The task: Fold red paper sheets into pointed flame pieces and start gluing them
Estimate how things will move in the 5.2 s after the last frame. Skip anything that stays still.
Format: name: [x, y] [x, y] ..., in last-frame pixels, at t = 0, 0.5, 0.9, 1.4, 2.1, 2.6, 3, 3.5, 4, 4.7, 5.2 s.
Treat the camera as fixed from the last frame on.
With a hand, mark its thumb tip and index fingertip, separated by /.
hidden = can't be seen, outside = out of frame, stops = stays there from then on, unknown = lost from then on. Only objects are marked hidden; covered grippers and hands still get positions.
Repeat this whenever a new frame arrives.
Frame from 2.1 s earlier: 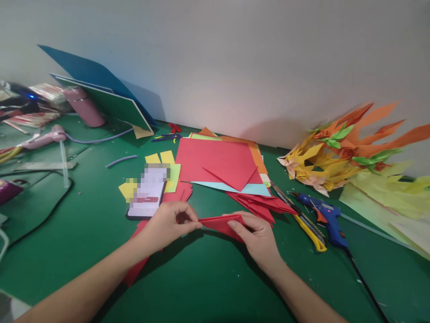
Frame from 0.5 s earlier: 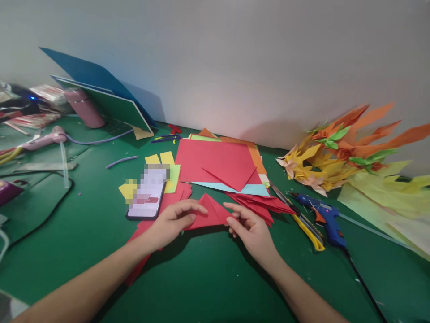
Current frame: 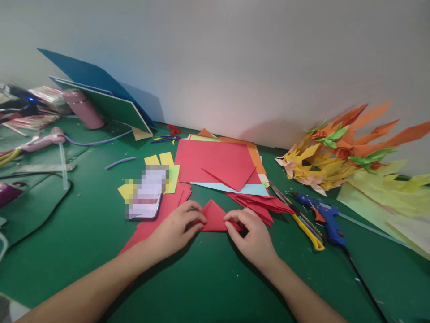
small folded red paper triangle: [214, 218] [213, 216] [213, 220] [215, 228] [212, 226] [212, 227] [210, 227] [210, 227] [210, 227] [211, 223] [212, 228]
left hand: [200, 222]/[206, 226] [199, 231]/[212, 232] [198, 217]/[206, 217] [202, 221]/[209, 218] [199, 219]/[204, 224] [200, 219]/[202, 224] [200, 219]/[201, 228] [197, 224]/[200, 230] [195, 222]/[201, 226] [191, 238]/[204, 235] [227, 202]/[235, 209]
right hand: [229, 221]/[224, 221] [227, 230]/[213, 229] [229, 219]/[215, 209] [223, 222]/[217, 211] [224, 223]/[215, 222] [222, 222]/[216, 224] [219, 232]/[212, 230] [217, 232]/[212, 233] [218, 233]/[211, 230] [213, 239]/[209, 227] [211, 236]/[213, 224]

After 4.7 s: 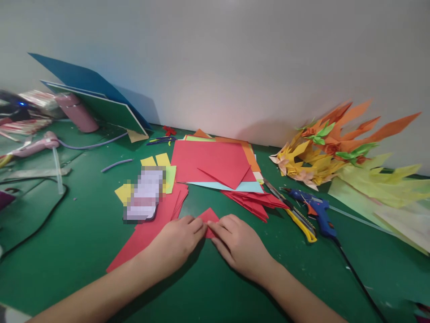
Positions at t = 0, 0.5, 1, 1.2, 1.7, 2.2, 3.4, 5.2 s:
small folded red paper triangle: [209, 222] [210, 226] [228, 223] [234, 212] hidden hidden hidden hidden
pile of folded red paper pieces: [254, 202] [257, 201] [264, 202] [267, 192] [264, 201] [257, 198] stops
creased red paper square: [225, 176] [225, 176] [225, 176] [225, 176] [225, 176] [225, 176] [206, 220] [213, 209]
left hand: [189, 237]/[202, 233] [223, 200]/[231, 206] [243, 204]/[247, 206] [244, 201]/[245, 201] [243, 206]/[241, 209] [225, 226]/[232, 233] [201, 198]/[203, 200] unknown
right hand: [211, 237]/[207, 226] [209, 234]/[211, 222] [235, 232]/[233, 223] [239, 217]/[237, 214] [241, 212]/[239, 217] [227, 189]/[225, 171] [233, 195]/[237, 210] [227, 217]/[222, 220]

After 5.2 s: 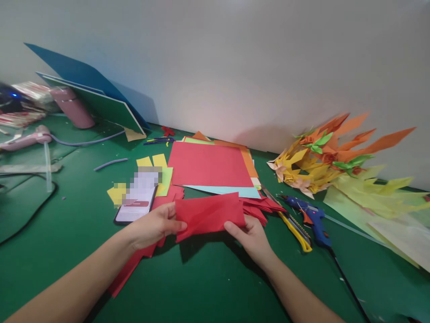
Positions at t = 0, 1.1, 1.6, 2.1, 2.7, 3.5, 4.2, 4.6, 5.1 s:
creased red paper square: [209, 215] [211, 231] [212, 242] [210, 248] [203, 242] stops
right hand: [222, 224]/[217, 226] [214, 226]/[208, 222] [220, 222]/[215, 217] [218, 224]/[212, 223] [218, 227]/[224, 205] [203, 246]/[197, 222] [203, 246]/[197, 222] [203, 244]/[199, 223] [223, 221]/[218, 213]

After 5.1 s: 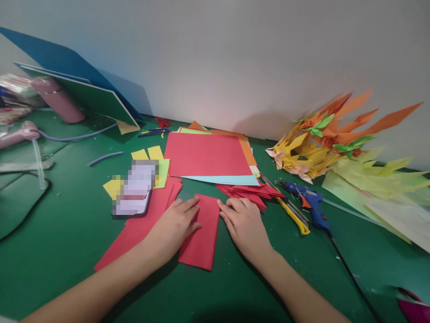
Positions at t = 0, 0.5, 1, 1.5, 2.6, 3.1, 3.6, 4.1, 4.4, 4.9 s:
creased red paper square: [201, 233] [201, 231] [202, 233] [200, 232] [199, 232] [199, 225] [204, 229] [202, 230] [202, 231] [205, 221]
left hand: [198, 221]/[200, 210] [199, 227]/[201, 210] [198, 228]/[201, 211] [195, 216]/[203, 196] [202, 202]/[199, 203] [205, 218]/[200, 194] [206, 222]/[208, 203] [200, 211]/[209, 211] [203, 211]/[206, 213] [202, 207]/[204, 206]
right hand: [221, 210]/[216, 202] [218, 252]/[212, 254] [221, 226]/[213, 229] [224, 209]/[215, 193] [213, 228]/[203, 232] [212, 221]/[219, 228] [213, 219]/[214, 213] [213, 219]/[212, 215] [213, 218]/[213, 214] [218, 211]/[222, 214]

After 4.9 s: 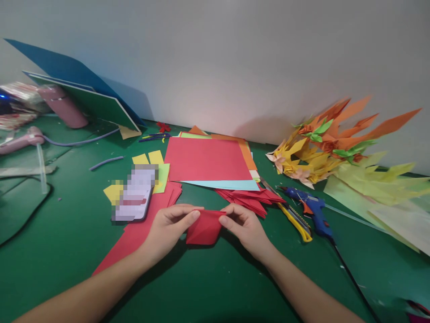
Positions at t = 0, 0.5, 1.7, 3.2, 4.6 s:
creased red paper square: [204, 227] [204, 228] [210, 231] [210, 244] [193, 226]
left hand: [202, 213]/[204, 212] [198, 214]/[203, 212] [202, 216]/[201, 217] [208, 225]/[208, 218] [197, 199]/[189, 202]
right hand: [218, 217]/[222, 220] [221, 214]/[221, 215] [221, 211]/[225, 219] [211, 223]/[219, 233] [209, 230]/[199, 220]

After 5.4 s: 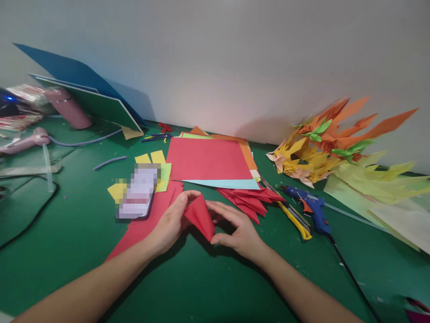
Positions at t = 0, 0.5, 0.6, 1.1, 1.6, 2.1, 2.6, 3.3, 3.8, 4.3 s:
creased red paper square: [200, 218] [210, 209] [211, 209] [213, 222] [215, 223] [214, 216] [221, 223] [213, 237] [209, 243] [206, 244]
left hand: [191, 193]/[201, 196] [205, 214]/[202, 199] [204, 214]/[202, 199] [212, 232]/[208, 219] [212, 223]/[203, 213] [208, 214]/[200, 208] [206, 218]/[195, 184] [180, 212]/[184, 225] [195, 225]/[203, 224] [197, 260]/[214, 232]
right hand: [210, 246]/[202, 203] [235, 198]/[221, 201] [234, 197]/[226, 207] [229, 202]/[234, 217] [235, 199]/[232, 215] [220, 211]/[223, 218] [224, 210]/[233, 221] [223, 209]/[227, 215] [225, 222]/[215, 217] [219, 213]/[217, 205]

